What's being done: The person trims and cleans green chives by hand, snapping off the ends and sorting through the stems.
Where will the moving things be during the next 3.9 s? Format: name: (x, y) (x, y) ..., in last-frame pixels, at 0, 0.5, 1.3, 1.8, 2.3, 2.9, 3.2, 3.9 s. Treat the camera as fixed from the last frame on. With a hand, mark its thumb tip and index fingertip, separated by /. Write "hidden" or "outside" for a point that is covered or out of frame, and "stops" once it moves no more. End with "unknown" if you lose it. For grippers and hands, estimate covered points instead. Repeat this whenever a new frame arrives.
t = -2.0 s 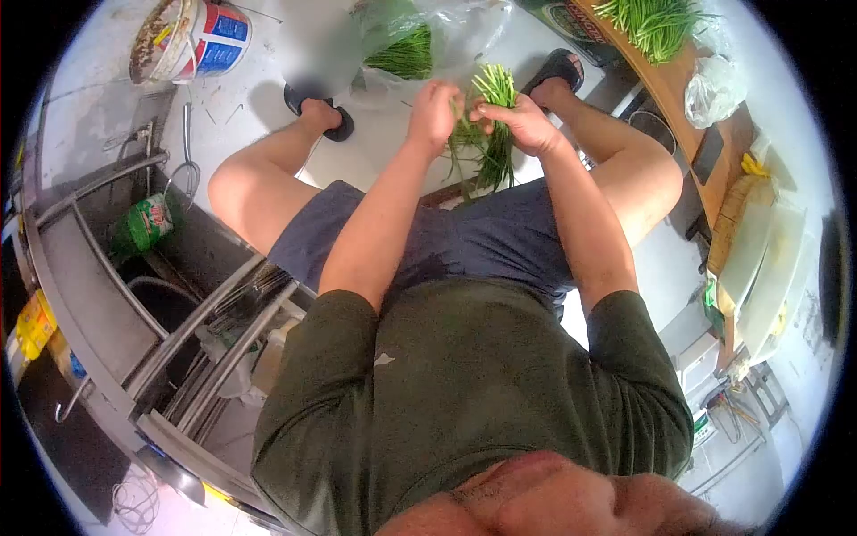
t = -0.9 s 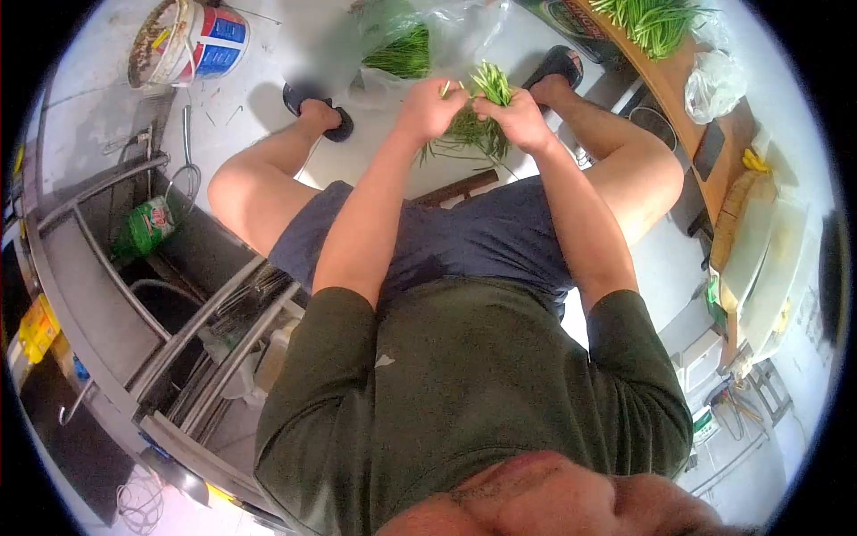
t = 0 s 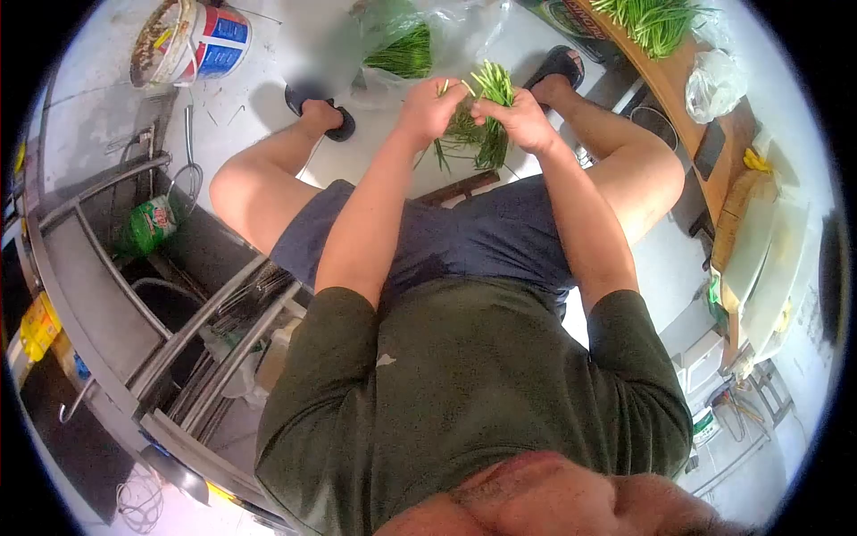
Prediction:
bunch of green chives: (494, 110) (494, 110) (492, 110) (512, 106) (489, 99) (496, 92) (497, 103) (498, 110)
small bunch of green chives: (439, 121) (441, 121) (447, 122) (420, 116) (442, 115) (418, 116) (403, 123) (441, 120)
left hand: (464, 90)/(464, 95) (465, 88)/(463, 101) (463, 73)/(466, 78) (424, 63)/(422, 68) (466, 79)/(459, 85) (445, 78)/(439, 79) (433, 96)/(420, 96) (464, 89)/(461, 91)
right hand: (480, 104)/(476, 106) (480, 101)/(475, 103) (480, 102)/(474, 102) (495, 91)/(495, 91) (473, 101)/(473, 94) (479, 102)/(479, 95) stops

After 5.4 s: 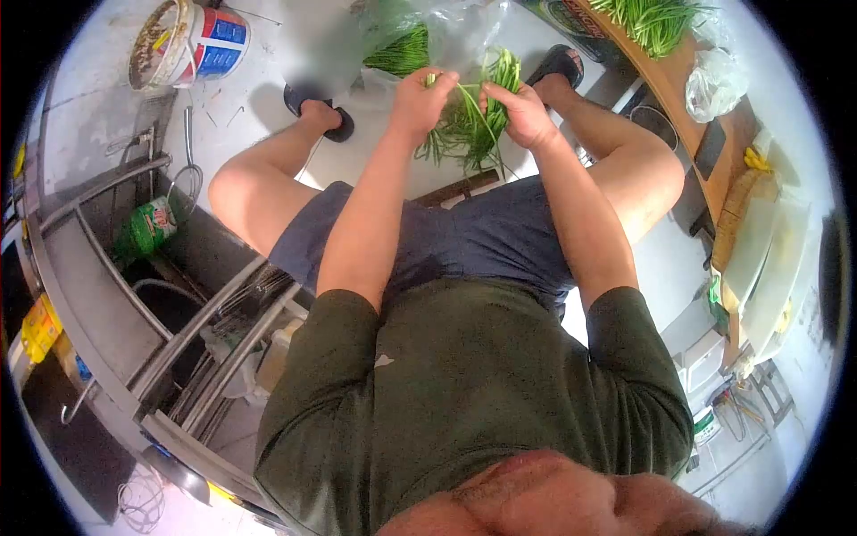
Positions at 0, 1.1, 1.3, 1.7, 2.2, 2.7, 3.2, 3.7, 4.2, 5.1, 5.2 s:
left hand: (456, 75)/(452, 80) (444, 95)/(438, 95) (454, 98)/(449, 99) (462, 91)/(455, 96) (453, 87)/(443, 91) (454, 77)/(457, 82) (468, 80)/(468, 82) (457, 81)/(455, 81) (465, 81)/(465, 87) (459, 93)/(456, 98) (465, 91)/(464, 98)
right hand: (488, 87)/(482, 93) (483, 96)/(482, 95) (474, 105)/(472, 104) (473, 107)/(476, 103) (478, 102)/(474, 103) (476, 102)/(470, 101) (472, 108)/(469, 102) (480, 92)/(476, 88) (469, 104)/(469, 95) stops

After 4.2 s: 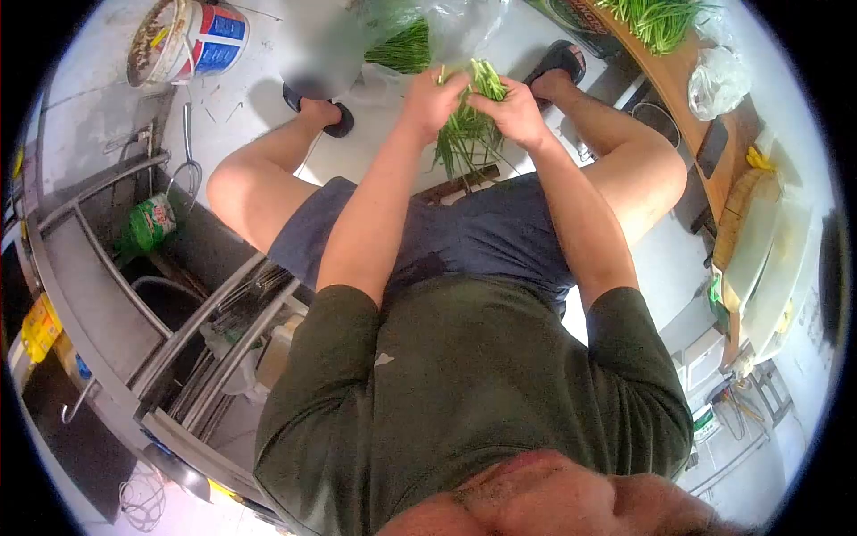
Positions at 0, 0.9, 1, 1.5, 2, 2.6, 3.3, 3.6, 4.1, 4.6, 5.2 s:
bunch of green chives: (487, 96) (492, 107) (491, 109) (493, 99) (490, 95) (494, 100) (496, 110) (492, 113) (493, 112) (488, 102) (520, 91)
small bunch of green chives: (447, 118) (434, 121) (441, 120) (436, 115) (432, 116) (417, 124) (441, 121) (449, 123) (446, 125) (445, 124) (434, 116)
left hand: (466, 76)/(466, 82) (460, 88)/(457, 93) (466, 86)/(465, 93) (460, 85)/(454, 87) (463, 91)/(454, 97) (444, 88)/(436, 92) (443, 66)/(446, 73) (452, 68)/(456, 82) (444, 69)/(452, 79) (476, 84)/(479, 85) (447, 78)/(445, 79)
right hand: (470, 99)/(470, 90) (475, 99)/(471, 97) (474, 100)/(470, 96) (477, 101)/(475, 102) (475, 101)/(475, 105) (476, 97)/(473, 100) (475, 103)/(471, 106) (475, 101)/(470, 105) (475, 101)/(471, 103) (471, 107)/(467, 108) (508, 75)/(505, 75)

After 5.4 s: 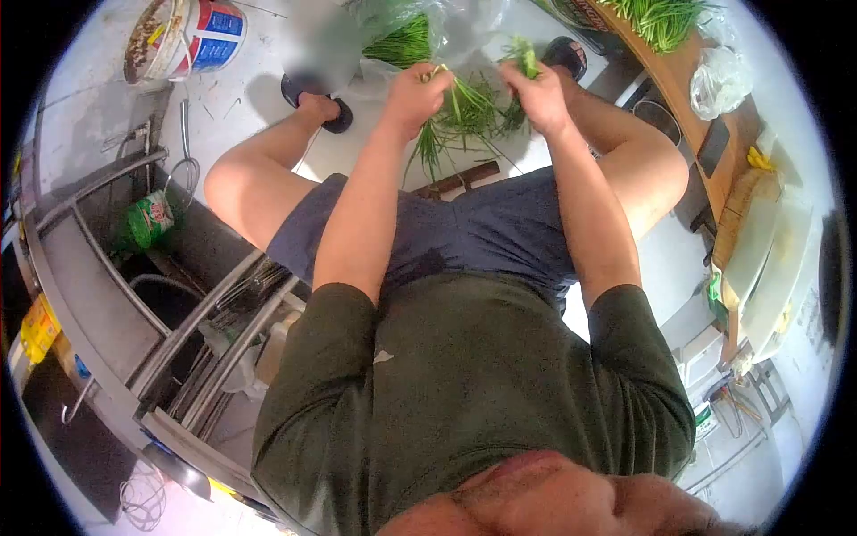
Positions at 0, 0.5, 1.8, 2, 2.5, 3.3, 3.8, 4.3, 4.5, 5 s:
bunch of green chives: (522, 83) (494, 89) (501, 100) (497, 101) (495, 90) (501, 91) (499, 96) stops
small bunch of green chives: (433, 113) (436, 118) (428, 121) (444, 122) (452, 120) (444, 121) (430, 120) (438, 117) (437, 122) (452, 121)
left hand: (452, 77)/(450, 80) (468, 88)/(466, 91) (456, 85)/(449, 86) (472, 85)/(472, 90) (475, 81)/(476, 89) (466, 80)/(465, 88) (459, 87)/(453, 90) (466, 82)/(464, 84) (459, 80)/(456, 81) (442, 68)/(452, 82)
right hand: (501, 69)/(502, 71) (474, 96)/(477, 91) (480, 93)/(478, 94) (476, 95)/(473, 97) (476, 96)/(476, 94) (479, 89)/(475, 85) (480, 90)/(477, 89) stops

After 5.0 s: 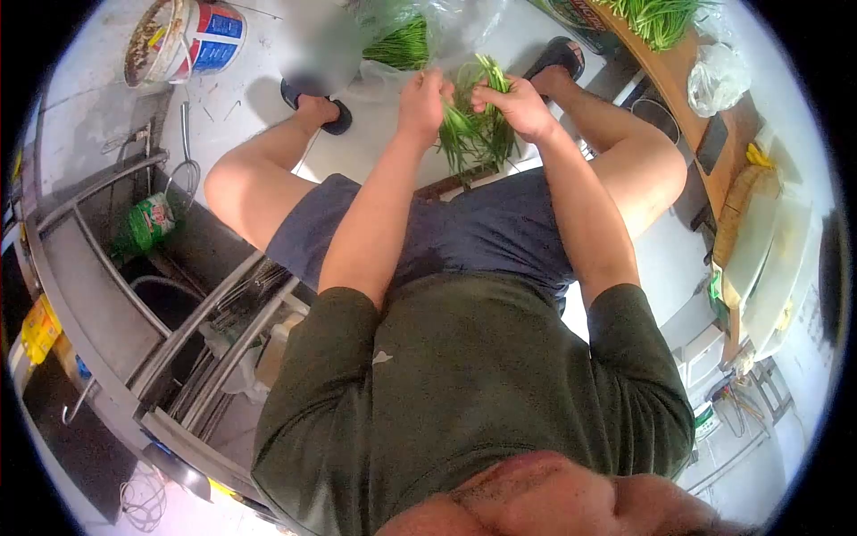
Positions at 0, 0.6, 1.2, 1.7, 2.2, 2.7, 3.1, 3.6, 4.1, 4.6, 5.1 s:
small bunch of green chives: (450, 121) (454, 126) (451, 126) (443, 126) (444, 124) (430, 127) (441, 125) (437, 124) (459, 124) (457, 124) (453, 120)
left hand: (439, 68)/(449, 82) (469, 80)/(474, 83) (464, 78)/(468, 82) (454, 79)/(456, 83) (462, 80)/(461, 88) (453, 82)/(450, 86) (466, 85)/(462, 85) (456, 79)/(454, 86) (450, 68)/(459, 82) (451, 65)/(455, 78) (455, 67)/(456, 76)
right hand: (477, 91)/(475, 93) (472, 102)/(468, 95) (481, 83)/(473, 78) (493, 72)/(490, 71) (468, 97)/(469, 93) (474, 97)/(477, 94) (470, 97)/(469, 94) (475, 93)/(471, 95) (472, 96)/(468, 95) (471, 98)/(472, 99) (468, 108)/(468, 107)

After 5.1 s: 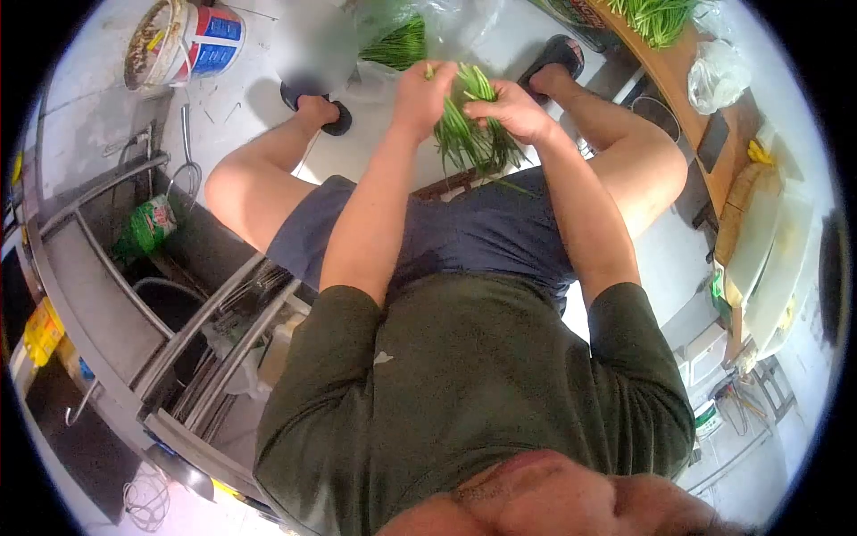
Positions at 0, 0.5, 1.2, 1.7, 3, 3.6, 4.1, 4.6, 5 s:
bunch of green chives: (485, 105) (533, 81) (498, 80) (497, 93) (497, 102) (493, 101) (510, 85) (540, 71) (730, 119)
small bunch of green chives: (451, 121) (373, 99) (446, 118) (450, 119) (449, 122) (451, 124) (468, 106) (481, 89) outside
left hand: (452, 67)/(454, 76) (367, 40)/(367, 47) (470, 81)/(461, 81) (469, 78)/(462, 78) (464, 77)/(463, 76) (464, 76)/(463, 83) (450, 45)/(458, 63) (454, 30)/(465, 48) unknown
right hand: (467, 108)/(466, 107) (517, 81)/(531, 80) (476, 84)/(479, 81) (474, 89)/(473, 87) (478, 89)/(473, 96) (473, 91)/(469, 94) (490, 71)/(485, 76) (521, 57)/(518, 59) (741, 103)/(735, 103)

